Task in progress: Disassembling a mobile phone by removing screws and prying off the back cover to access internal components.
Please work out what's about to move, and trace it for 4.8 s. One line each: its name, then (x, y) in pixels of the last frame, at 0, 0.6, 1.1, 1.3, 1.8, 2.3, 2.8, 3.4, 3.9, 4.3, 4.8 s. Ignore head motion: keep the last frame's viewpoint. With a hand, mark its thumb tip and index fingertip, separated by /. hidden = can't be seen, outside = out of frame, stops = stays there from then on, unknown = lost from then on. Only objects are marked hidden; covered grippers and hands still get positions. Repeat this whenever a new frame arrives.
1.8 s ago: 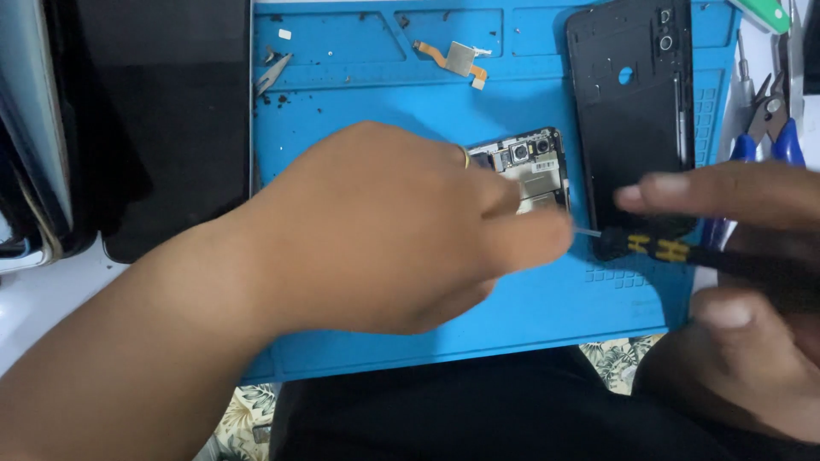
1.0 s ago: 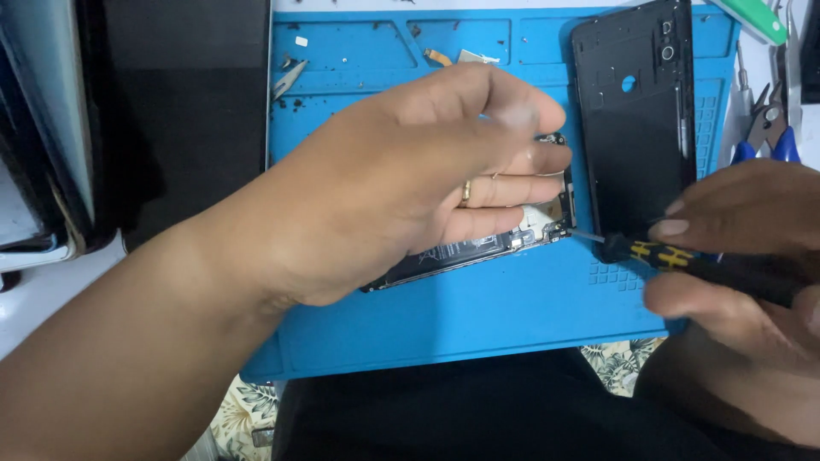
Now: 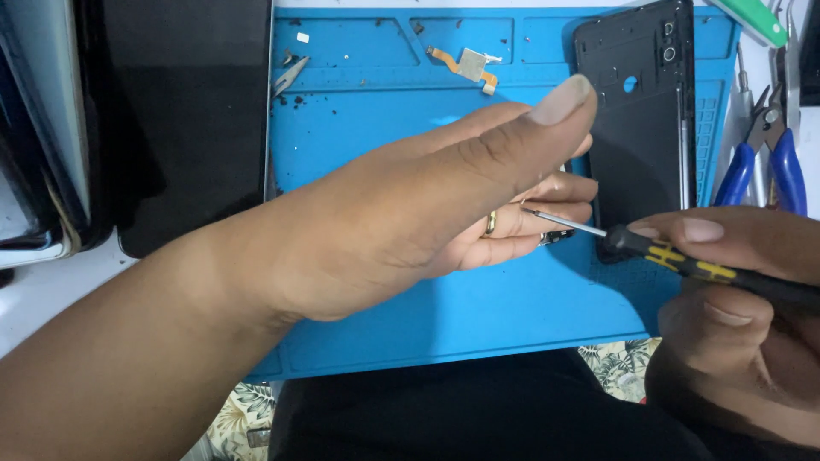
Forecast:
black and yellow screwdriver: (698, 268) (730, 271) (752, 275) (750, 278) (743, 277) (729, 296) (654, 296) (641, 304) (619, 300) (620, 306) (630, 306)
tiny screw: (523, 207) (543, 215) (553, 218) (552, 219) (553, 215) (557, 251) (523, 255) (519, 255) stops
left hand: (565, 108)/(594, 128) (559, 151)/(590, 178) (556, 192)/(560, 246) (551, 189)/(558, 248) (552, 187)/(558, 249) (530, 191)/(506, 173) (524, 225)/(511, 167) (520, 225)/(517, 167) (516, 232)/(513, 170) stops
right hand: (718, 291)/(683, 224) (772, 287)/(712, 223) (802, 305)/(758, 231) (787, 304)/(747, 237) (793, 317)/(725, 231) (763, 289)/(700, 247) (689, 291)/(625, 253) (652, 324)/(608, 261) (628, 331)/(583, 255) (624, 332)/(590, 271) (625, 345)/(608, 278)

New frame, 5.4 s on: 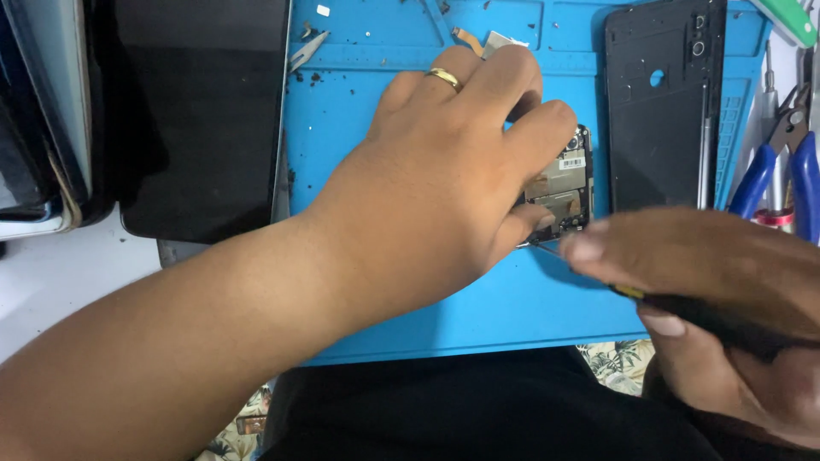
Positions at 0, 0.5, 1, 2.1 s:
black and yellow screwdriver: (643, 297) (639, 306) (643, 292) (780, 240)
left hand: (530, 211)/(537, 149) (446, 209)/(465, 167) (448, 219)/(455, 197) (469, 235)/(497, 148)
right hand: (667, 352)/(618, 254) (691, 363)/(610, 256) (682, 351)/(609, 268) outside/(744, 221)

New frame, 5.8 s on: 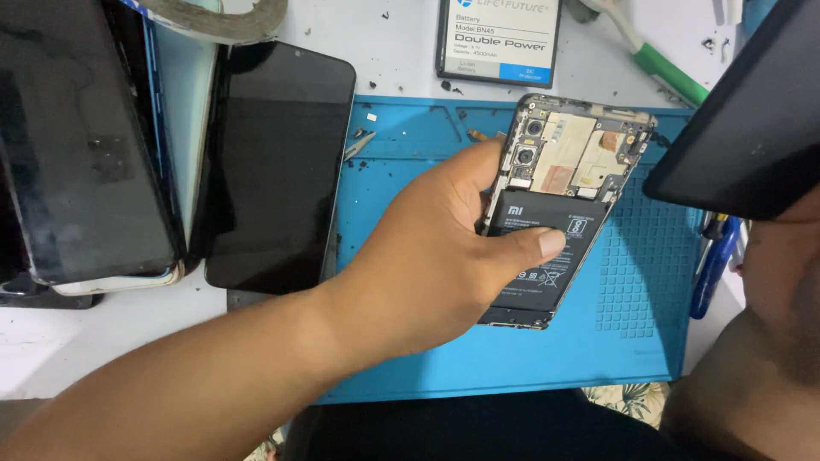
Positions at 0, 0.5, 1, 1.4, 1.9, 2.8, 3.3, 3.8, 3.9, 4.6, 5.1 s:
smartphone body with battery: (557, 215) (555, 210) (549, 209) (533, 188) (563, 183) (590, 223) (589, 247) (579, 293) (606, 298) (461, 110) (509, 129)
black phone back cover: hidden hidden (743, 121) (646, 157) (577, 175) (595, 222) (595, 252) (580, 303) (589, 311) (389, 144) (448, 183)
fingerprint sensor with orange flex cable: (484, 137) (484, 137) (484, 137) (484, 137) (484, 137) (484, 137) (484, 137) (484, 137) (484, 137) (573, 141) (642, 144)
left hand: (556, 236)/(580, 171) (559, 230)/(577, 175) (534, 165)/(534, 200) (489, 121)/(551, 142) (451, 108)/(531, 100) (569, 242)/(616, 199) (561, 250)/(604, 205) (656, 321)/(646, 209) (672, 349)/(690, 203) outside/(386, 67) (439, 22)/(508, 69)

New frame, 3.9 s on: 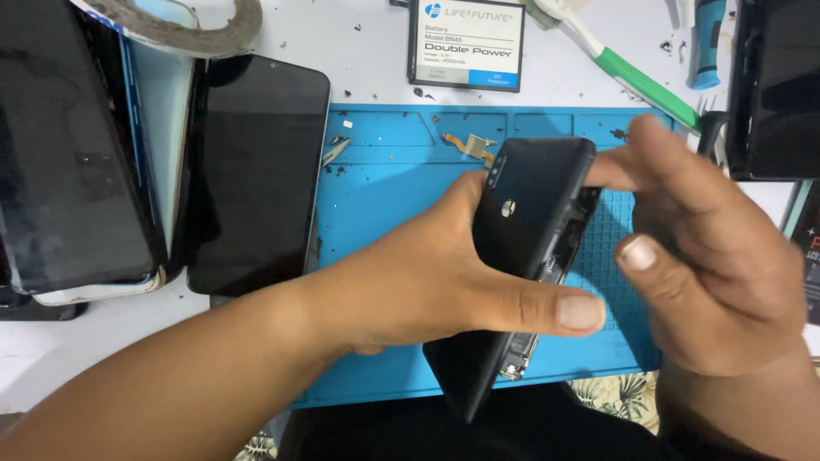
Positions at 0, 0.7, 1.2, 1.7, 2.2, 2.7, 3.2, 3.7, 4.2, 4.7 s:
smartphone body with battery: (548, 271) (387, 91) (435, 109) (553, 225) (558, 235) (548, 237) (538, 242) (527, 247) (564, 241) (548, 243)
black phone back cover: (510, 271) (316, 120) (368, 154) (477, 231) (487, 246) (488, 248) (493, 252) (483, 246) (503, 244) (551, 246)
fingerprint sensor with orange flex cable: (475, 146) (543, 139) (594, 133) (595, 200) (579, 204) (570, 205) (571, 202) (574, 199) (577, 195) hidden
left hand: (594, 307)/(626, 181) outside/(315, 52) (356, 8)/(434, 55) (530, 238)/(573, 158) (535, 256)/(577, 177) (538, 250)/(583, 169) (536, 251)/(571, 175) (532, 227)/(568, 169) (527, 247)/(565, 169) (534, 242)/(549, 189)
right hand: (636, 246)/(650, 127) (489, 211)/(481, 178) (591, 141)/(632, 137) (586, 222)/(615, 192) (593, 213)/(595, 178) (586, 221)/(559, 206) (582, 223)/(551, 205) (567, 214)/(531, 192) (625, 178)/(659, 91) (614, 172)/(618, 102)

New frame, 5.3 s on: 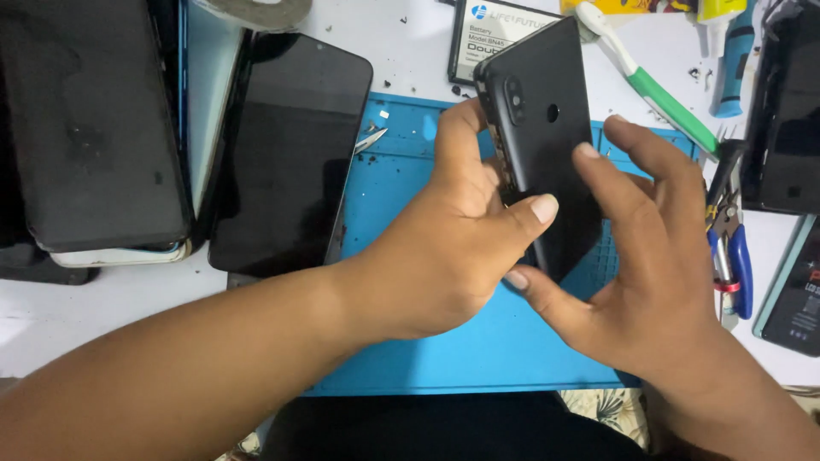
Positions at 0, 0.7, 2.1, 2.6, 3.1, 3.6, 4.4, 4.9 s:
smartphone body with battery: (538, 154) (547, 143) (656, 187) (662, 134) (597, 174) (604, 283) (577, 303) (605, 296)
black phone back cover: (546, 151) (552, 140) (656, 187) (662, 134) (597, 174) (604, 283) (581, 303) (617, 318)
left hand: (544, 196)/(525, 105) (547, 184)/(565, 121) (582, 254)/(536, 277) (600, 243)/(556, 320) (560, 176)/(477, 253) (595, 273)/(501, 296) (612, 328)/(564, 305) (551, 364)/(567, 299)
right hand: (510, 267)/(585, 151) (521, 260)/(560, 181) (695, 185)/(698, 204) (680, 221)/(638, 274) (598, 299)/(626, 347) (703, 205)/(703, 269) (673, 221)/(640, 222) (730, 287)/(692, 264)

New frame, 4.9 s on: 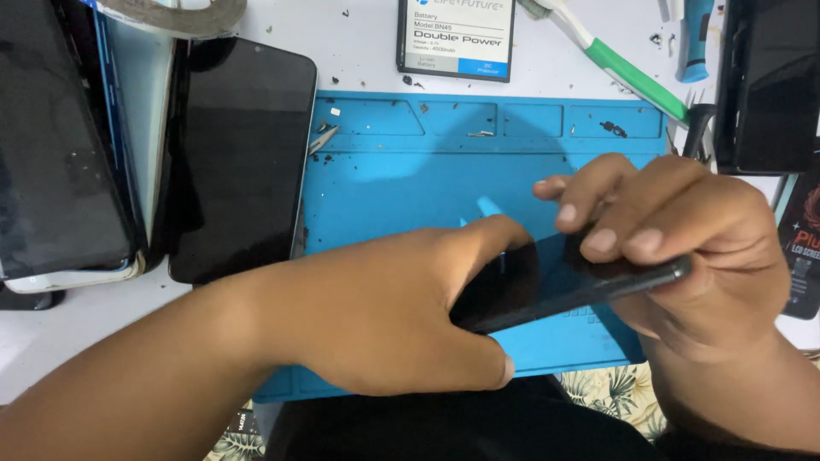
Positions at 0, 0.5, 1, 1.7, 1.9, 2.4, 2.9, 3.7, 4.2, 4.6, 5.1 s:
smartphone body with battery: (557, 282) (554, 262) (564, 273) (559, 214) (567, 213) (589, 200) (629, 171) (666, 194) (655, 222) (630, 242) (611, 269)
black phone back cover: (570, 302) (563, 275) (574, 289) hidden hidden hidden hidden hidden hidden hidden hidden
left hand: (504, 356)/(532, 286) (507, 358)/(559, 270) (512, 378)/(575, 229) (559, 331)/(543, 157) (561, 335)/(548, 145) (551, 330)/(531, 138) (535, 251)/(537, 185) (542, 243)/(521, 240) (543, 230)/(541, 309) (535, 230)/(439, 276) (528, 225)/(438, 276)
right hand: (673, 263)/(636, 242) (668, 213)/(631, 204) (677, 238)/(638, 209) (588, 260)/(599, 72) (589, 266)/(609, 72) (585, 268)/(636, 61) (610, 240)/(660, 79) (791, 221)/(710, 38) (787, 236)/(653, 41) (650, 276)/(588, 64) (614, 295)/(586, 73)

